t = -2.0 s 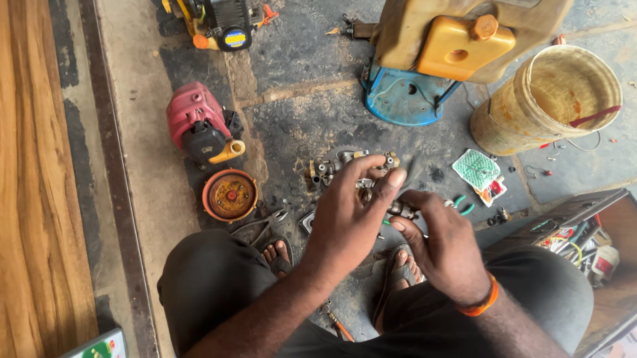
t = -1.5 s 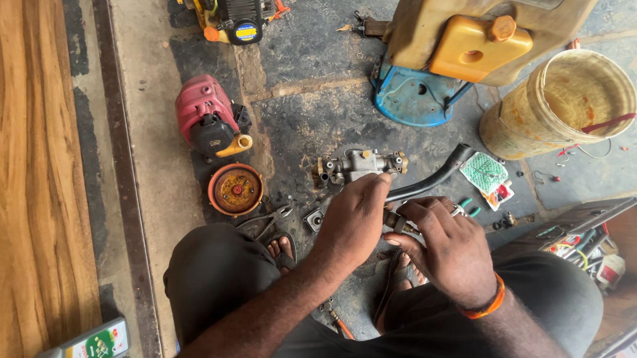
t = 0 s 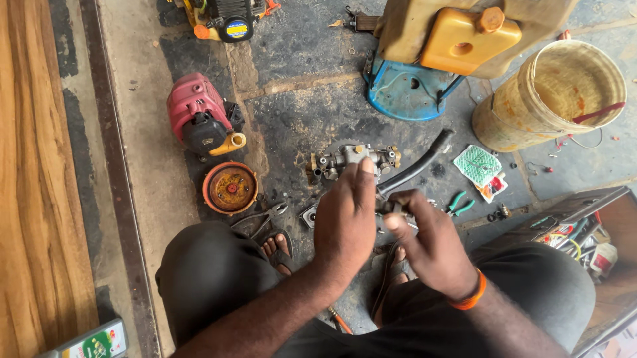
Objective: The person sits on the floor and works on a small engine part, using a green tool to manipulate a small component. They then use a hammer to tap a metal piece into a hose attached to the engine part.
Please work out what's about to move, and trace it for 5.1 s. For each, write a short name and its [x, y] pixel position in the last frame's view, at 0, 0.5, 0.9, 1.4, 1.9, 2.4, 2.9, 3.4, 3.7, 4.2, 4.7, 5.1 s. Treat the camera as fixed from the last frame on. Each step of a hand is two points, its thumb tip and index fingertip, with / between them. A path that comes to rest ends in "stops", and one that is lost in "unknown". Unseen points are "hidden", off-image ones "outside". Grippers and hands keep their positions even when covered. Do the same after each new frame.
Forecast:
black hose with metal valve fitting: [388, 185] [403, 187] [398, 190] [389, 182] [386, 178] [390, 178] [387, 176] [383, 176] [383, 176] [377, 165] [347, 154] [352, 158]
small round metal cap nut: [395, 208] [398, 211] [397, 207] [389, 207] [392, 203] [396, 205] [396, 204] [399, 204] [398, 203] [407, 193] [411, 199] [410, 202]
left hand: [369, 168]/[372, 192] [392, 177]/[382, 194] [376, 171]/[375, 194] [371, 164]/[368, 193] [372, 161]/[367, 188] [375, 161]/[368, 188] [371, 158]/[365, 190] [369, 157]/[364, 187] [370, 159]/[364, 188] [361, 157]/[353, 179] [326, 139]/[334, 161] [336, 143]/[340, 166]
right hand: [393, 216]/[390, 202] [417, 198]/[387, 225] [398, 217]/[389, 216] [383, 227]/[404, 195] [398, 225]/[398, 194] [395, 222]/[397, 193] [397, 225]/[399, 199] [400, 226]/[399, 195] [401, 223]/[396, 193] [412, 209]/[403, 185] [419, 214]/[403, 190] [418, 217]/[403, 193]

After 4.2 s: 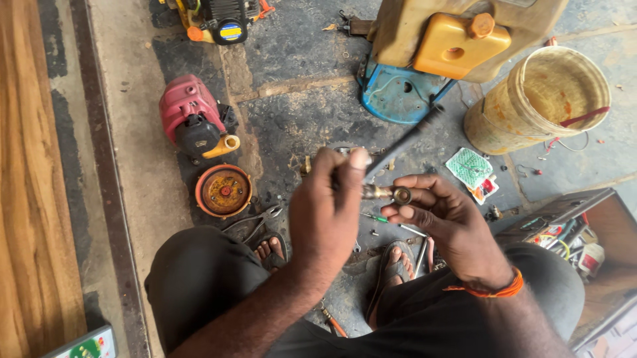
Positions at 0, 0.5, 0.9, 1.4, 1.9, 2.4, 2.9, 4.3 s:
black hose with metal valve fitting: [372, 168] [342, 157] [347, 161] [383, 174] [391, 180] [393, 184] [396, 186] [402, 193]
small round metal cap nut: [401, 196] [405, 202] [404, 204] [397, 205] [399, 205] [397, 209] [395, 208] [394, 217]
left hand: [356, 160]/[348, 182] [321, 142]/[329, 164] [331, 146]/[335, 169] [369, 165]/[360, 187] [378, 170]/[370, 189] [380, 174]/[371, 196] [386, 175]/[373, 198] [388, 179]/[377, 203]
right hand: [406, 211]/[398, 187] [413, 217]/[398, 192] [413, 219]/[397, 196] [398, 226]/[399, 195] [401, 227]/[402, 195] [401, 229]/[399, 200] [408, 225]/[395, 206] [406, 204]/[382, 213]

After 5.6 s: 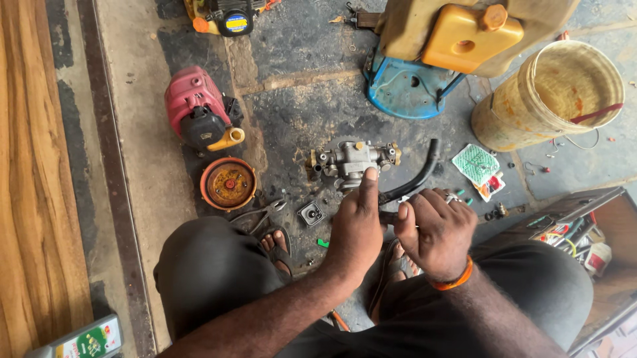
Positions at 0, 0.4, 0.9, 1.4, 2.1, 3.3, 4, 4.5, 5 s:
black hose with metal valve fitting: [391, 195] [374, 175] [380, 179] [411, 200] [380, 176] [385, 191] [377, 191] [378, 173] [370, 169]
small round metal cap nut: [396, 218] [392, 195] [394, 200] [408, 231] [374, 200] [377, 207] [368, 209] [371, 200] [364, 197]
pink-handled pliers: [435, 251] [435, 251] hidden hidden hidden hidden [505, 218] [580, 177] [485, 198]
left hand: [371, 177]/[385, 207] [346, 158]/[357, 170] [359, 159]/[371, 202] [405, 186]/[386, 224] [372, 168]/[379, 184] [377, 182]/[381, 211] [369, 183]/[372, 209] [369, 166]/[379, 183] [360, 161]/[371, 180]
right hand: [403, 204]/[415, 218] [444, 168]/[405, 182] [385, 214]/[395, 195] [387, 239]/[414, 222] [538, 204]/[513, 189] [442, 223]/[448, 217] [496, 230]/[490, 213] [541, 228]/[522, 175] [508, 234]/[487, 241]

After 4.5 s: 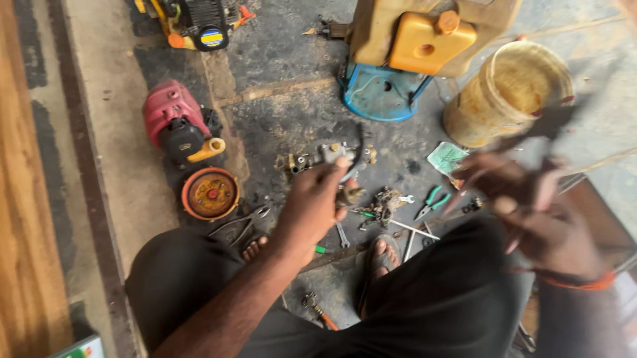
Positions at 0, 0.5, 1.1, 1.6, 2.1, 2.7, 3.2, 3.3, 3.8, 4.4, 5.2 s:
black hose with metal valve fitting: [351, 170] [343, 167] [351, 164] [357, 168] [346, 160] [347, 162] [345, 160] [343, 160] [335, 152] [323, 142] [325, 144]
small round metal cap nut: [346, 196] [339, 193] [346, 200] [343, 206] [338, 199] [340, 200] [336, 202] [336, 199] [329, 193] [325, 180] [334, 177]
pink-handled pliers: [527, 159] [448, 185] [451, 171] [419, 229] [458, 282] [431, 257] [399, 237] [393, 231] [379, 208] [405, 187] [387, 208]
left hand: [341, 164]/[353, 180] [333, 159]/[345, 177] [341, 162]/[349, 180] [343, 166]/[344, 195] [336, 165]/[338, 189] [337, 164]/[339, 188] [336, 162]/[338, 188] [333, 160]/[336, 187] [325, 153]/[330, 179] [317, 145]/[323, 168] [325, 151]/[327, 168]
right hand: [500, 209]/[480, 162] [472, 217]/[453, 224] [426, 220]/[412, 190] [427, 191]/[431, 196] [432, 215]/[438, 186] [413, 212]/[418, 175] [401, 200]/[408, 170] [400, 206]/[408, 177] [405, 215]/[398, 193] [410, 232]/[384, 211] [374, 239]/[363, 208]

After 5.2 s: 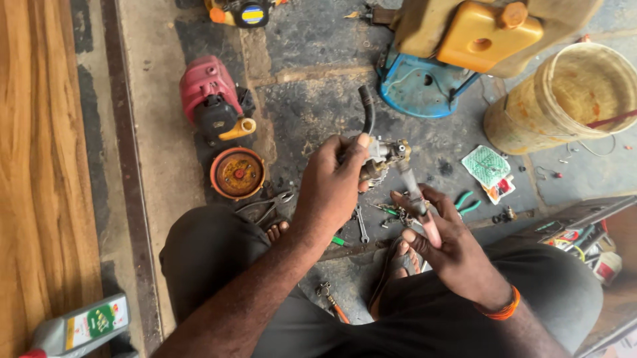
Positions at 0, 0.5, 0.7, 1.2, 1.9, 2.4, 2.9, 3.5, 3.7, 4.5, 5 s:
black hose with metal valve fitting: [365, 134] [387, 155] [390, 160] [404, 168] [411, 167] [404, 166] [342, 147] [337, 155] [342, 154] [368, 156] [394, 168]
small round metal cap nut: [371, 170] [387, 187] [388, 189] [401, 198] [406, 198] [397, 195] hidden hidden hidden hidden hidden
pink-handled pliers: [422, 209] [416, 219] [415, 221] [414, 230] [408, 234] [401, 231] [550, 167] [460, 222] [439, 235] [432, 242] [432, 242]
left hand: [365, 142]/[364, 160] [383, 157]/[378, 179] [383, 157]/[382, 182] [395, 165]/[392, 182] [400, 166]/[388, 183] [398, 163]/[391, 180] [359, 151]/[359, 155] [367, 148]/[377, 165] [369, 147]/[381, 162] [380, 163]/[385, 173] [404, 182]/[392, 188]
right hand: [405, 239]/[396, 205] [395, 243]/[394, 212] [397, 244]/[396, 205] [403, 245]/[413, 189] [395, 242]/[403, 204] [387, 243]/[399, 202] [534, 167]/[538, 140] [462, 212]/[459, 215] [482, 210]/[468, 214] [420, 202]/[407, 179] [410, 204]/[400, 191]

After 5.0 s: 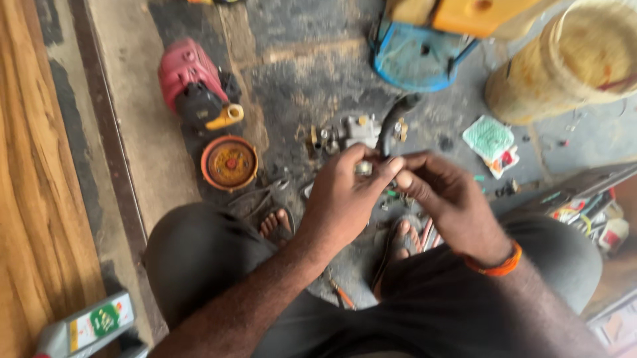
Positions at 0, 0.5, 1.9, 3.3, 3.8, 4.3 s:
black hose with metal valve fitting: [385, 149] [347, 133] hidden [288, 116] [285, 119] [287, 127]
left hand: [396, 164]/[384, 170] [371, 138]/[361, 134] [267, 139]/[275, 140] [313, 109]/[314, 108] [308, 109]/[325, 112] [305, 116]/[320, 113]
right hand: [404, 186]/[394, 172] [420, 181]/[410, 174] [452, 141]/[443, 145] [413, 165]/[418, 160] [362, 206]/[368, 210] [345, 199]/[350, 196]

